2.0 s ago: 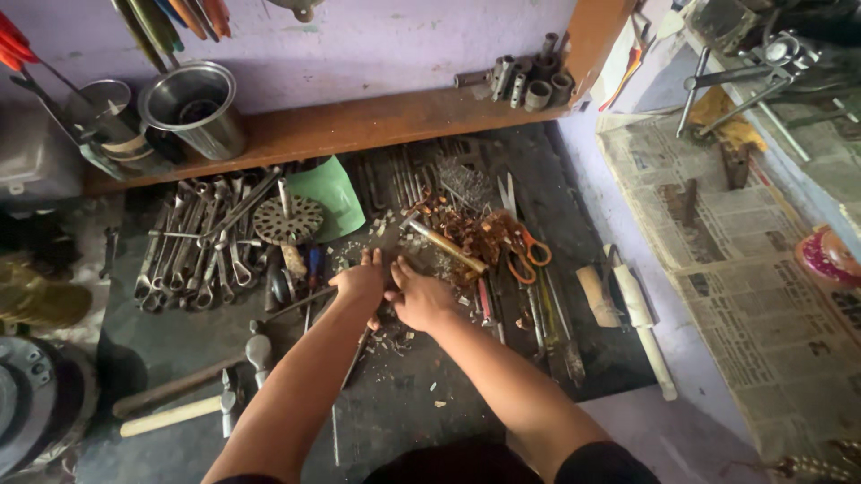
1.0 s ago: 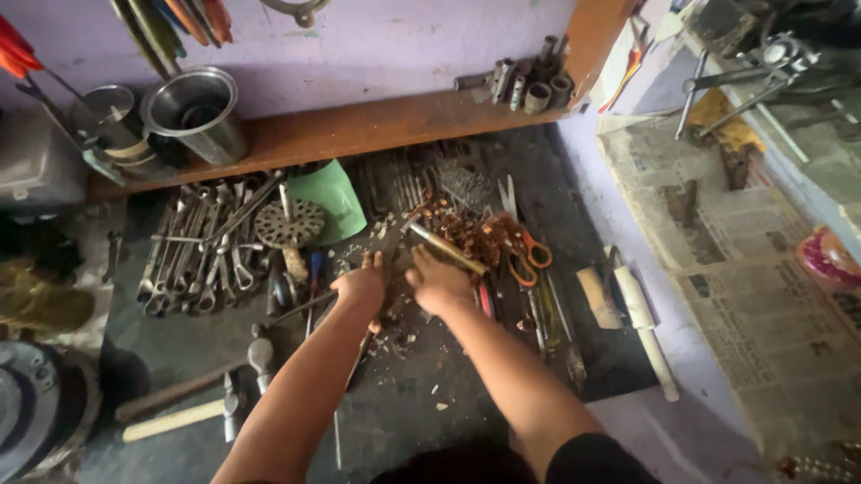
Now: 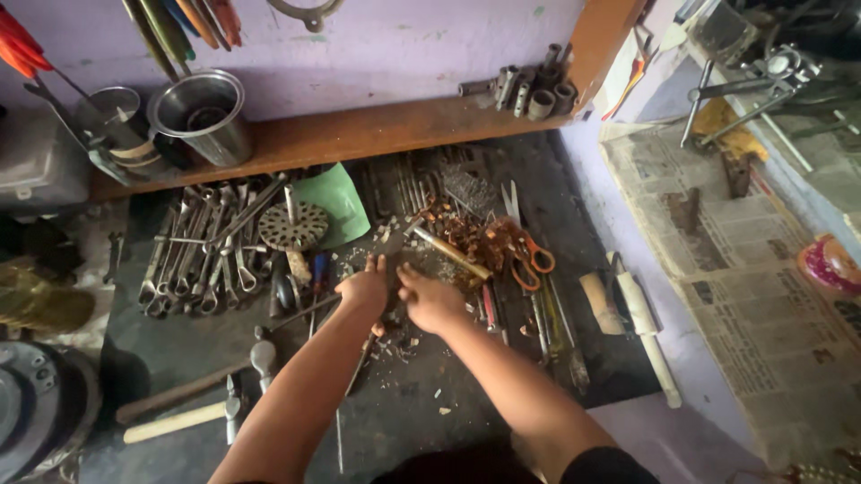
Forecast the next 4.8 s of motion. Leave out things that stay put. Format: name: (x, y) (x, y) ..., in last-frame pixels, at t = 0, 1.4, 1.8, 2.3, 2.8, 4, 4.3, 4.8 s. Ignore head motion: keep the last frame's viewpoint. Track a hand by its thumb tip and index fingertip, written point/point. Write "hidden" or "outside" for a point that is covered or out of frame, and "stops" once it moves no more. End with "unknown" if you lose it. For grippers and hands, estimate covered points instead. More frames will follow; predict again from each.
brown sandpaper piece: (409, 262) (407, 262) (419, 256) (411, 253) (411, 257) (394, 238) (411, 234) (402, 231)
left hand: (377, 288)/(378, 252) (374, 316)/(379, 255) (375, 290)/(378, 252) (374, 304)/(376, 255) (377, 337)/(381, 253) stops
right hand: (408, 286)/(405, 263) (407, 288)/(405, 265) (406, 282)/(411, 259) (407, 279)/(409, 257) (406, 288)/(402, 265) (418, 290)/(392, 248) (423, 272)/(398, 235) (414, 274)/(392, 240)

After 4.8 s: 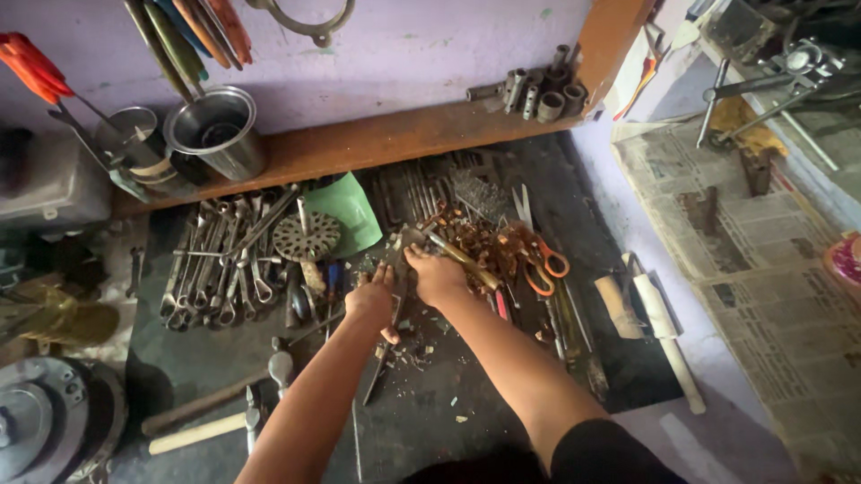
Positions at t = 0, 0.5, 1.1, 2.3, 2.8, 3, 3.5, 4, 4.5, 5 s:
brown sandpaper piece: (413, 239) (414, 232) (405, 253) (416, 237) (419, 234) (410, 251) (405, 253) (403, 248) (413, 252) (423, 261)
left hand: (394, 347)/(388, 263) (397, 345)/(386, 263) (399, 348)/(388, 266) (395, 349)/(397, 289) (403, 345)/(397, 269) (399, 344)/(393, 267) (395, 349)/(396, 303) (396, 349)/(394, 272) (395, 348)/(389, 269) (400, 282)/(401, 284)
right hand: (427, 282)/(404, 249) (429, 278)/(405, 246) (437, 301)/(404, 267) (428, 272)/(407, 243) (433, 270)/(412, 245) (437, 292)/(410, 264) (433, 294)/(404, 264) (424, 301)/(401, 263) (420, 294)/(407, 263) (422, 305)/(429, 292)

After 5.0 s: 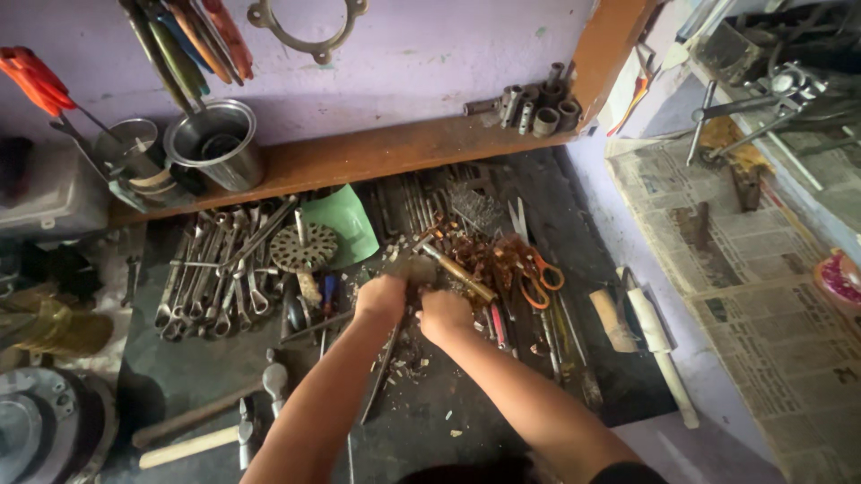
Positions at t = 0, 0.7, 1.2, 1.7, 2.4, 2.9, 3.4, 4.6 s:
long flat metal file: (391, 342) (394, 338) (393, 342) (397, 347) (385, 340) (407, 325) stops
left hand: (397, 292)/(398, 294) (402, 299)/(397, 290) (413, 291)/(409, 290) (410, 336)/(385, 296) (406, 341)/(376, 292) (414, 337)/(392, 291) (404, 351)/(383, 294) (400, 351)/(389, 286)
right hand: (418, 315)/(426, 302) (424, 312)/(433, 311) (428, 313)/(433, 316) (429, 314)/(431, 284) (431, 312)/(431, 285) (420, 297)/(419, 291) (411, 287)/(408, 287) (407, 302)/(409, 303)

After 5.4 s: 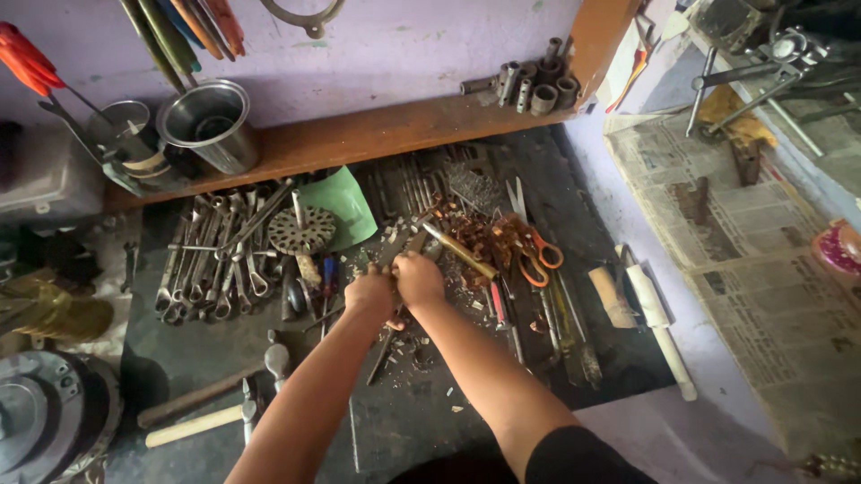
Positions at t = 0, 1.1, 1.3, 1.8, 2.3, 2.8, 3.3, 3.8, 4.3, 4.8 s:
left hand: (397, 330)/(387, 268) (398, 328)/(384, 265) (400, 334)/(388, 264) (382, 342)/(382, 261) (357, 332)/(389, 284) (362, 329)/(387, 260) (364, 327)/(389, 260) (383, 335)/(387, 262) stops
right hand: (399, 268)/(399, 268) (403, 297)/(399, 295) (406, 283)/(404, 280) (394, 302)/(392, 299) (399, 312)/(397, 308) (404, 300)/(405, 298) (417, 271)/(418, 269) (406, 302)/(397, 274) (390, 307)/(394, 257) (393, 313)/(396, 260)

